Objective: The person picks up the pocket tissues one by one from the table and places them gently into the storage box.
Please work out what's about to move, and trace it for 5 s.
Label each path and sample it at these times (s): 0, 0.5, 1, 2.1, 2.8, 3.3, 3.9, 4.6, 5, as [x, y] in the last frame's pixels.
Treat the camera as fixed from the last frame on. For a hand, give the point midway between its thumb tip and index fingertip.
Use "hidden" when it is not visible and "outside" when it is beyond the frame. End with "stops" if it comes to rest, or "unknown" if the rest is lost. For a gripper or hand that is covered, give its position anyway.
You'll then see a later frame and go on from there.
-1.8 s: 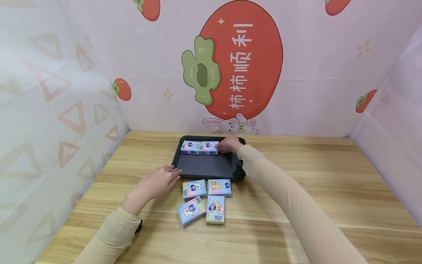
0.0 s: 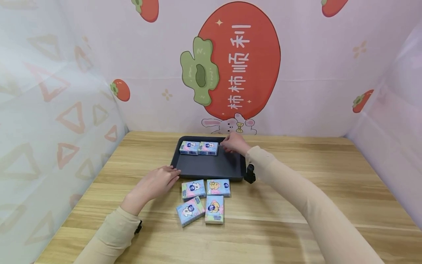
right hand: [219, 145] [219, 149] [220, 156] [217, 182] [215, 196] [211, 203] [210, 209] [210, 212] [209, 213]

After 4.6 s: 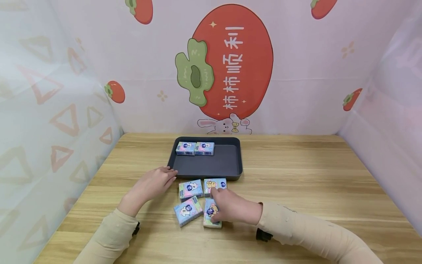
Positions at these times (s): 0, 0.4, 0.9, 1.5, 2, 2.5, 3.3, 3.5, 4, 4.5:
blue pocket tissue pack with yellow cartoon: [213, 213] [214, 214] [216, 214] [219, 214] [222, 213] [224, 209] [225, 198] [225, 194] [226, 181] [227, 172]
right hand: [208, 211] [207, 212] [208, 209] [214, 204] [218, 204] [221, 200] [226, 190] [227, 187] [229, 175] [230, 167]

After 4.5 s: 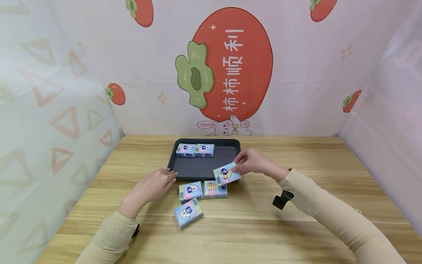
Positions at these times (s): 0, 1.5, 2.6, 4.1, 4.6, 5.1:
blue pocket tissue pack with yellow cartoon: [228, 174] [229, 160] [226, 152] stops
right hand: [230, 168] [232, 156] [229, 149] stops

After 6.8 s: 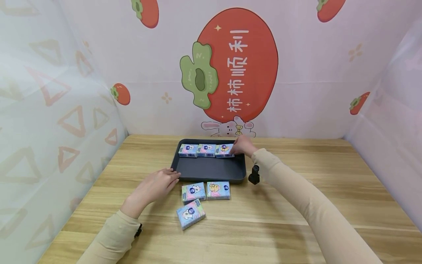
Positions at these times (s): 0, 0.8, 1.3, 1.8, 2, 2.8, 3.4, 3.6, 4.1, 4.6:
right hand: [227, 152] [228, 153] [228, 153] [227, 153] [227, 152] [229, 147] [228, 150] [227, 153] [224, 163] [223, 170]

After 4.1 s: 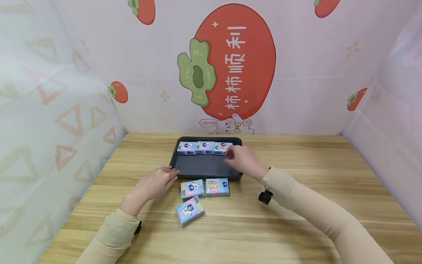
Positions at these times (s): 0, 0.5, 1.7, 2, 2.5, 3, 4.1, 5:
right hand: [222, 160] [221, 167] [219, 181] [219, 183] [219, 186] [218, 187] [218, 190] [219, 192]

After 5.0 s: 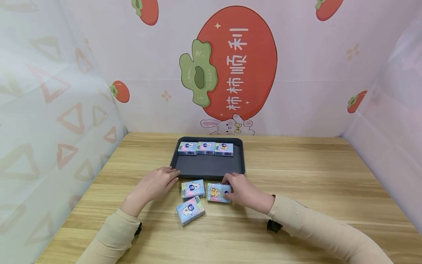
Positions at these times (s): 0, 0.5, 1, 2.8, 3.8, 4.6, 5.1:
blue pocket tissue pack with yellow bear: [219, 193] [219, 192] [221, 191] [218, 172] [213, 165] [209, 162] [205, 162]
right hand: [220, 192] [220, 191] [222, 190] [219, 168] [214, 162] [209, 159] [206, 158]

